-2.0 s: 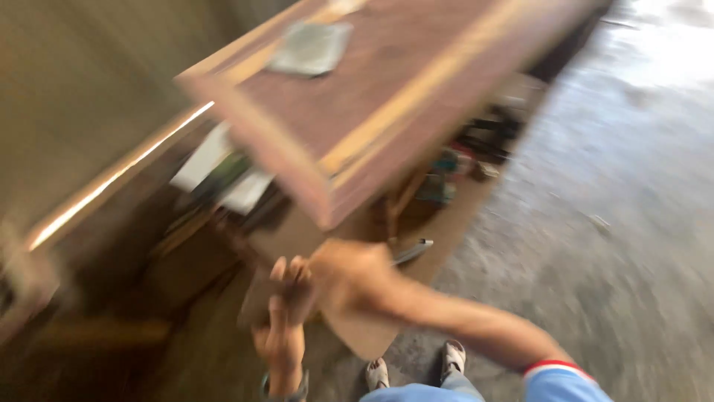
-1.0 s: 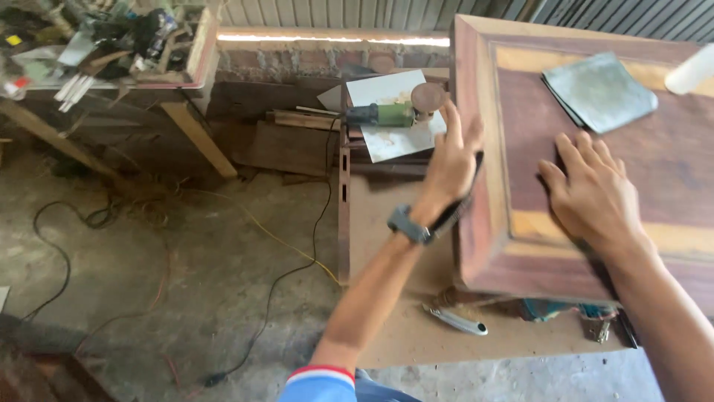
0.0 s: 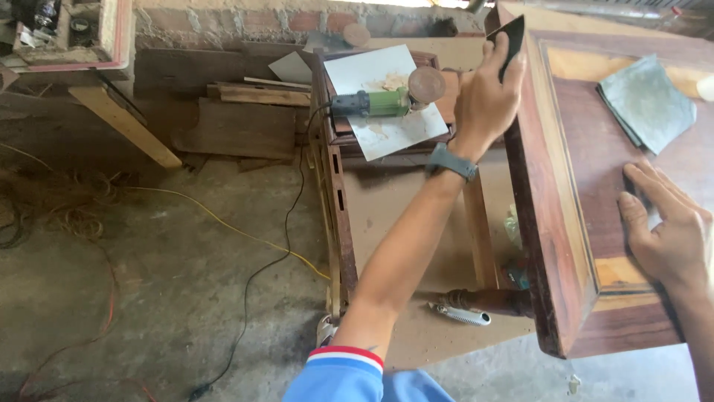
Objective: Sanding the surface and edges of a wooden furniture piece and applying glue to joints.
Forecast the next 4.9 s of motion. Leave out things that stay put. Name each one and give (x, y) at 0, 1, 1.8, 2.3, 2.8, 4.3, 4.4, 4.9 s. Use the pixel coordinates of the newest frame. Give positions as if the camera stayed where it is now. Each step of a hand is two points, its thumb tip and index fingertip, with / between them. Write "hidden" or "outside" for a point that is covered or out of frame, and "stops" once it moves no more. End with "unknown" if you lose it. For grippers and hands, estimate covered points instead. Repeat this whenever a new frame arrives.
small dark sandpaper piece: (510, 40) (504, 40) (509, 9) (505, 13) (502, 57) (525, 3) (528, 36) (530, 172)
left hand: (519, 75)/(503, 45) (504, 52)/(495, 21) (502, 36)/(503, 51) (504, 35)/(502, 67) (517, 55)/(499, 53) (530, 29)/(515, 4) (545, 44)/(528, 16) (532, 173)/(520, 161)

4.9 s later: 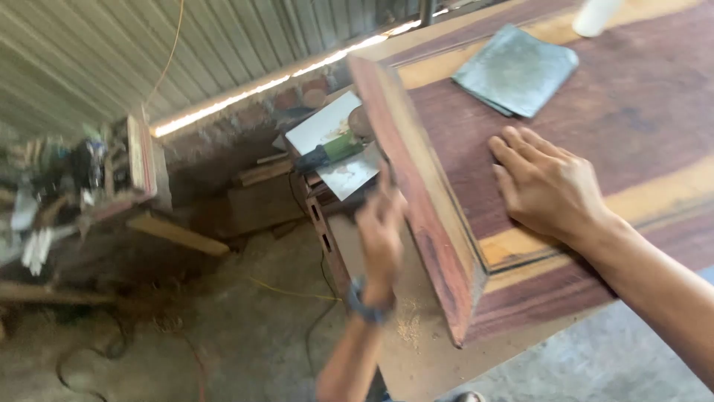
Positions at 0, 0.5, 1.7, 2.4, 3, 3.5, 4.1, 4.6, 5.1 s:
small dark sandpaper piece: (392, 179) (370, 134) (374, 126) (375, 144) (432, 273) (425, 250) (399, 198) (443, 306) (459, 365)
left hand: (386, 180)/(385, 172) (365, 127)/(358, 103) (370, 126)/(360, 96) (387, 156)/(380, 164) (432, 275)/(413, 232) (425, 265)/(412, 222) (413, 229)/(399, 191) (451, 336)/(429, 291) (466, 380)/(447, 330)
right hand: (499, 169)/(492, 144) (507, 161)/(492, 143) (511, 156)/(496, 138) (473, 149)/(478, 148) (464, 153)/(474, 146) (468, 149)/(472, 139) (475, 150)/(467, 137) (474, 152)/(466, 135) (474, 147)/(475, 137)

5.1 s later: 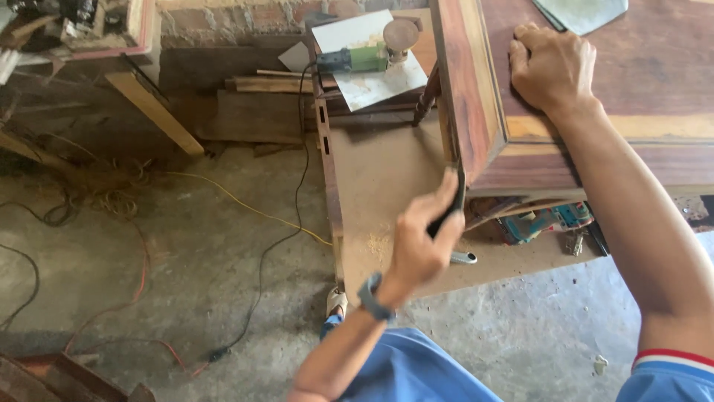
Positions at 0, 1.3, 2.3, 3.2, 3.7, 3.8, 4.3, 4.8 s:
small dark sandpaper piece: (455, 198) (464, 217) (453, 158) outside outside outside outside (441, 147)
left hand: (458, 209)/(455, 167) (476, 234)/(466, 192) (464, 186)/(457, 149) (437, 22)/outside outside outside (432, 10)/outside (462, 154)/(460, 149)
right hand: (515, 43)/(517, 39) (508, 43)/(516, 53) (501, 46)/(510, 58) (520, 43)/(508, 30) (522, 43)/(514, 26) (521, 42)/(513, 25) (519, 37)/(512, 19) (526, 41)/(518, 24)

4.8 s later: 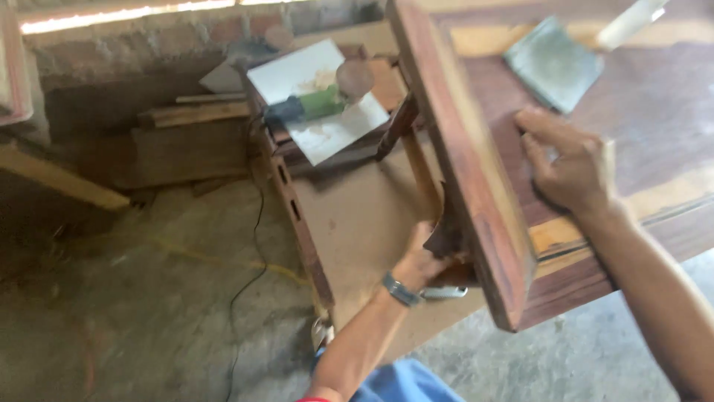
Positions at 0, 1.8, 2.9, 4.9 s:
small dark sandpaper piece: (443, 234) (410, 251) (374, 184) (468, 242)
left hand: (464, 237)/(459, 228) (470, 333)/(489, 307) (364, 178)/(369, 192) (506, 266)/(474, 213)

